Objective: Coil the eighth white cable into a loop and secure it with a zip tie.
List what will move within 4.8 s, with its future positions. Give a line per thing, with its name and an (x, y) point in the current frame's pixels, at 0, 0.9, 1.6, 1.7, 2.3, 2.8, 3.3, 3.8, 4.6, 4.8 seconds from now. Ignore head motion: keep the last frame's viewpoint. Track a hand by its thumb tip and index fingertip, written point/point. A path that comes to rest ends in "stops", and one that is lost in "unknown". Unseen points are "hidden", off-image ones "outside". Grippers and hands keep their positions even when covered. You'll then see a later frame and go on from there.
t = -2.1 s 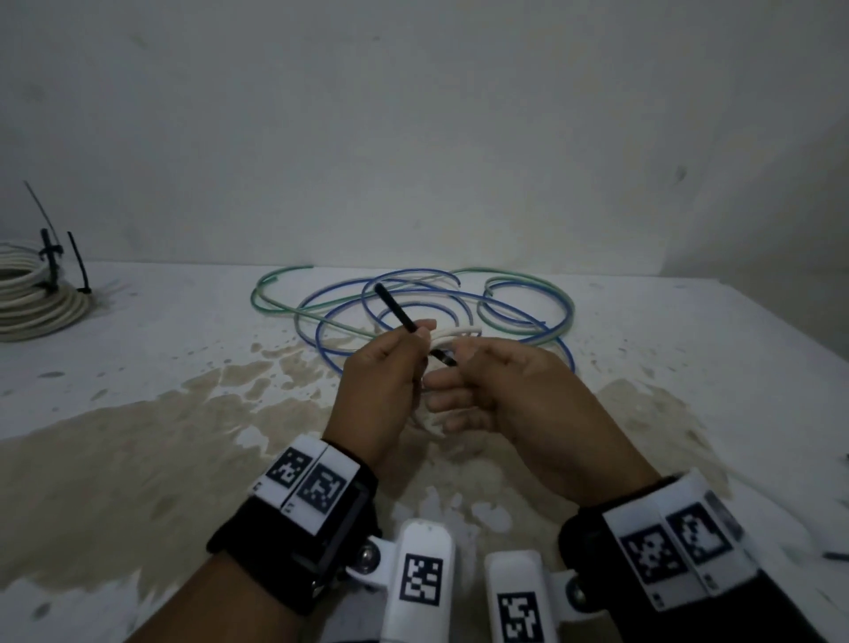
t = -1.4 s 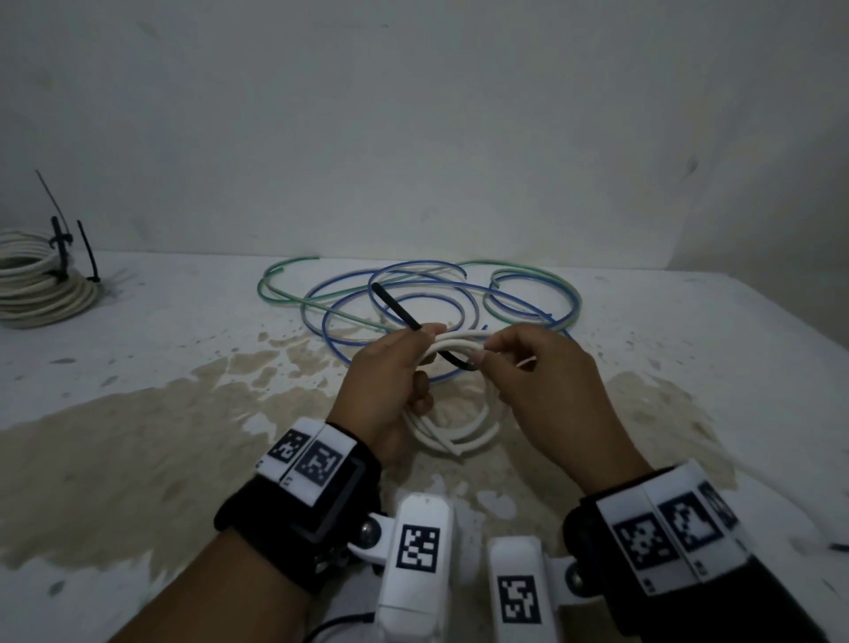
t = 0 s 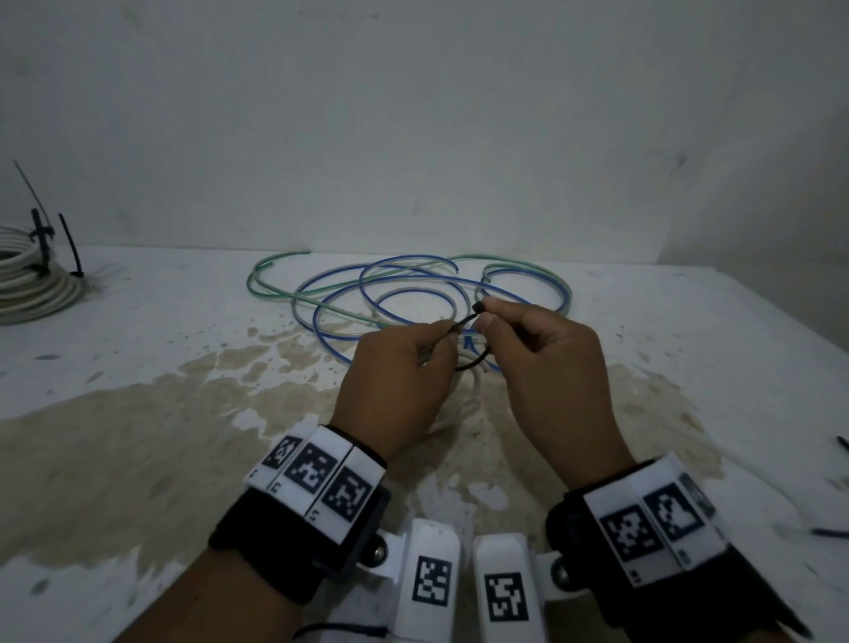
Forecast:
white cable: (458, 395) hidden (475, 385) (473, 389) (471, 397) (473, 397) (465, 403) (480, 417) (455, 402) (445, 408)
black zip tie: (467, 339) (466, 351) (477, 328) (486, 328) (490, 321) (488, 320) (494, 311) (493, 317) (472, 308) (467, 309)
left hand: (450, 327)/(462, 319) (455, 331)/(475, 322) (470, 332)/(477, 374) (471, 339)/(485, 361) (465, 326)/(488, 343) (488, 333)/(495, 313) (465, 337)/(476, 336) (472, 337)/(482, 332) (459, 331)/(463, 328) (439, 335)/(446, 336)
right hand: (486, 314)/(477, 296) (474, 324)/(466, 318) (482, 319)/(479, 318) (471, 329)/(467, 334) (479, 319)/(466, 332) (481, 321)/(472, 314) (485, 318)/(480, 317) (484, 327)/(473, 338) (471, 344)/(453, 334) (470, 348)/(460, 372)

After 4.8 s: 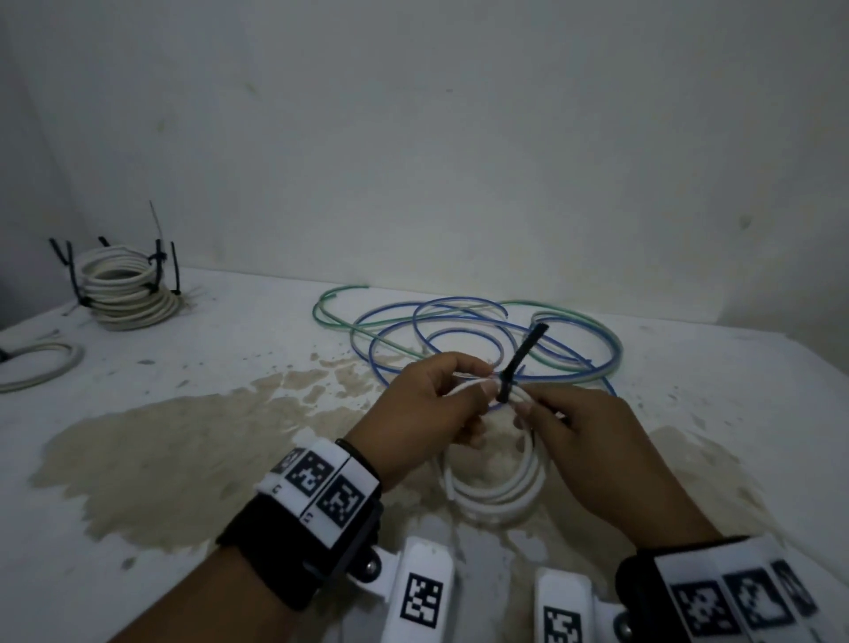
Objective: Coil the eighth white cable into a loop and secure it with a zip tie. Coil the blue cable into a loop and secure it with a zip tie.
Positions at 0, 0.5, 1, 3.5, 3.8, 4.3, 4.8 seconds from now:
white cable: (492, 451) (341, 416) (98, 355) (46, 351) stops
black zip tie: (519, 358) (438, 387) (198, 330) (57, 300) stops
blue cable: (511, 338) (511, 338) (511, 338) (511, 338) (511, 350) (507, 318) (548, 140)
left hand: (490, 379)/(496, 381) (306, 371)/(325, 400) outside (96, 312)/(107, 302) (377, 332)/(388, 328) (396, 361)/(395, 359) (401, 264)/(405, 307)
right hand: (519, 395)/(508, 417) (372, 409)/(361, 379) (139, 355)/(131, 355) (392, 367)/(410, 395) (496, 358)/(490, 347) (513, 271)/(505, 274) (587, 110)/(579, 96)

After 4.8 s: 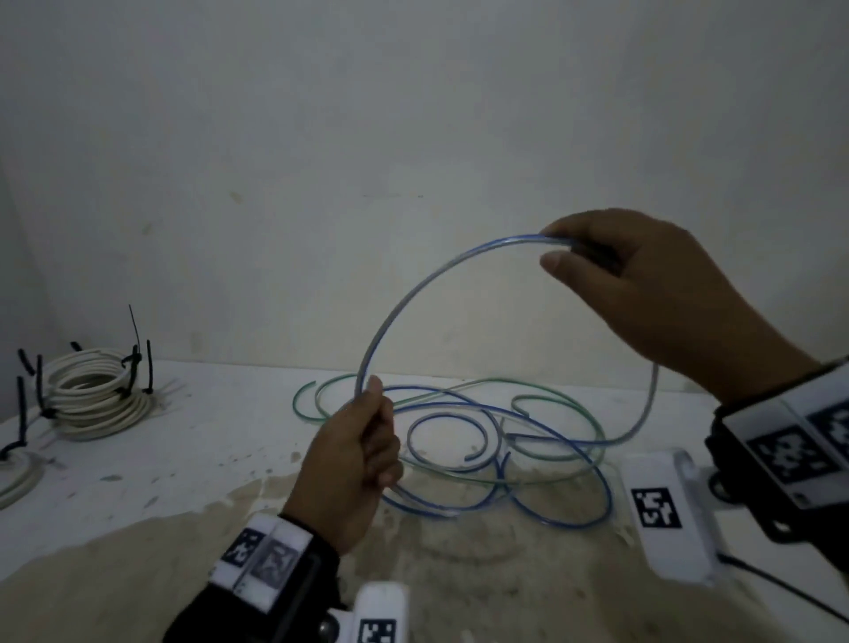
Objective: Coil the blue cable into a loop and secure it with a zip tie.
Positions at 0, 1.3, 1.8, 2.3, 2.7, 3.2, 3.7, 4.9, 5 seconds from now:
blue cable: (511, 241) (547, 317) (513, 331) (489, 342) (441, 358) (422, 376) (434, 391) (484, 415) (488, 416)
left hand: (385, 380)/(391, 422) (544, 340)/(509, 282) (401, 338)/(414, 362) (443, 343)/(449, 363) (417, 359)/(437, 374) (393, 370)/(412, 376) (419, 379)/(443, 399) (524, 473)/(524, 473) (530, 480)/(520, 482)
right hand: (544, 252)/(536, 236) (574, 320)/(590, 325) (645, 417)/(676, 442) (607, 358)/(580, 322) (525, 426)/(496, 394) (468, 437)/(474, 471) (472, 412)/(456, 433) (523, 426)/(492, 426) (529, 424)/(502, 423)

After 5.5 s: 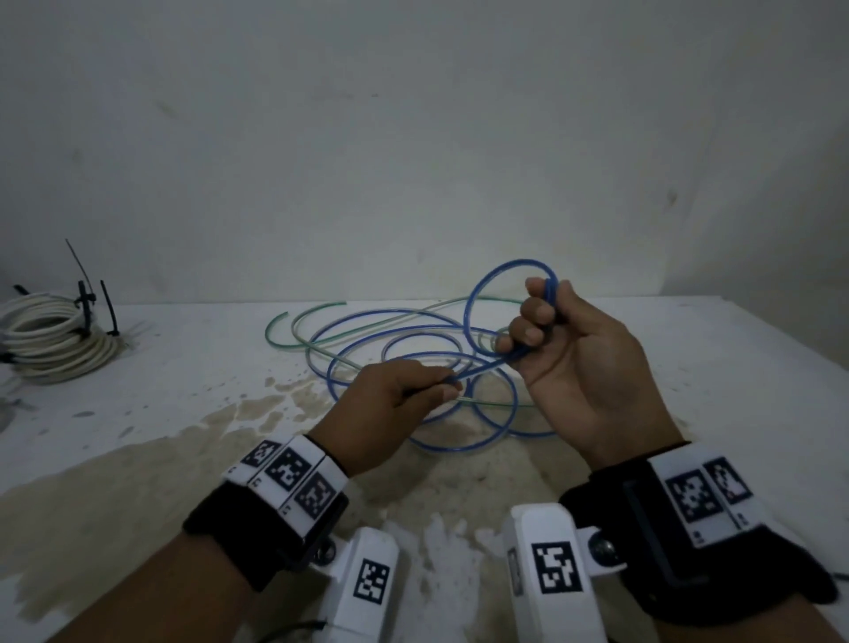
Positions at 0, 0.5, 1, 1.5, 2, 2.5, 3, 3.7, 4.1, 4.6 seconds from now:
blue cable: (508, 314) (494, 311) (438, 349) (437, 370) (430, 393) (423, 371) (430, 369) (339, 281) (342, 317) (359, 348)
left hand: (451, 383)/(461, 389) (407, 364)/(418, 372) (390, 314)/(408, 311) (397, 304)/(426, 326) (430, 348)/(415, 376) (408, 324)/(409, 353) (398, 328)/(410, 350) (285, 249)/(286, 265) (299, 300)/(301, 299) (321, 321)/(332, 315)
right hand: (559, 281)/(530, 283) (539, 281)/(511, 295) (463, 339)/(436, 351) (454, 338)/(437, 330) (437, 351)/(436, 366) (477, 322)/(462, 312) (467, 328)/(447, 316) (477, 337)/(473, 322) (466, 402)/(431, 379) (437, 392)/(431, 398)

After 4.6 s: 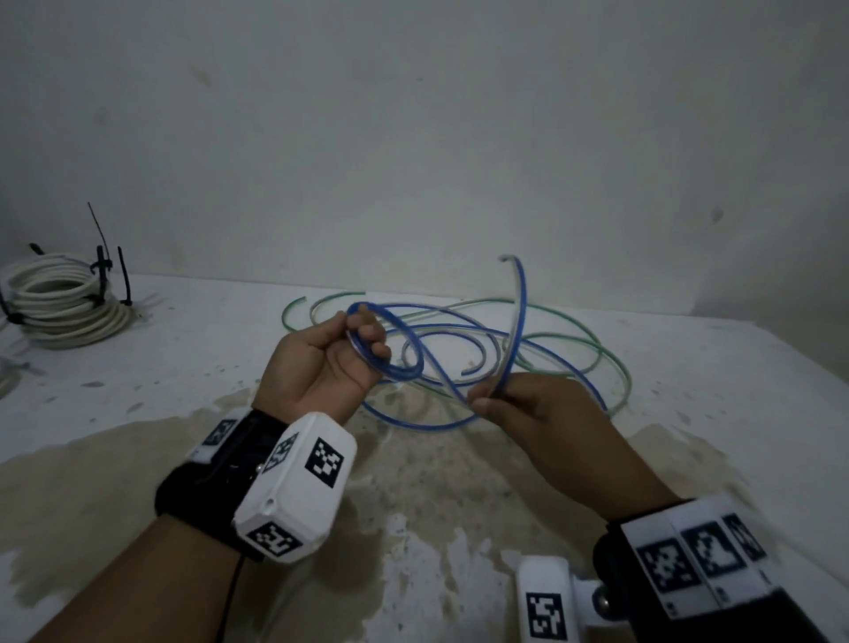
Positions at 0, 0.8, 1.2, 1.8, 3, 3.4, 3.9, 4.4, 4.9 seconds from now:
blue cable: (393, 345) (450, 391) (473, 408) (464, 426) (470, 419) (588, 478) (767, 580) (710, 563) (699, 557)
left hand: (355, 312)/(366, 306) (451, 367)/(459, 399) (463, 384)/(490, 413) (442, 361)/(454, 398) (430, 352)/(455, 375) (571, 370)/(588, 406) (736, 458)/(755, 490) (682, 470)/(700, 494) (669, 477)/(698, 480)
right hand: (472, 399)/(466, 405) (457, 377)/(453, 391) (486, 359)/(498, 403) (488, 367)/(469, 367) (488, 363)/(469, 342) (583, 392)/(570, 420) (778, 479)/(750, 480) outside outside

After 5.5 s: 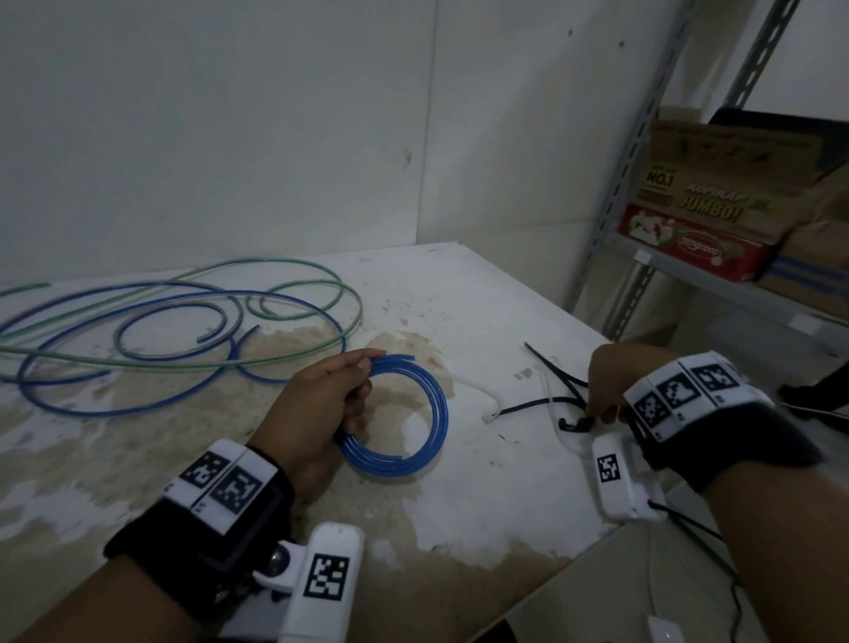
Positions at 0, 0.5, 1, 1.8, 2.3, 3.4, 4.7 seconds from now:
blue cable: (391, 415) (384, 409) (320, 358) (282, 357) (253, 353) (257, 376) (267, 362)
black zip tie: (568, 381) (566, 370) (387, 291) (271, 329) (196, 303) (260, 315) (264, 308)
left hand: (364, 363)/(387, 359) (354, 360)/(375, 353) (266, 320)/(287, 308) (234, 312)/(252, 321) (213, 301)/(229, 318) (242, 308)/(250, 292) (256, 300)/(271, 289)
right hand: (583, 410)/(594, 400) (583, 379)/(600, 394) (426, 297)/(420, 321) (307, 336)/(293, 355) (245, 326)/(226, 328) (274, 291)/(265, 275) (275, 282)/(265, 289)

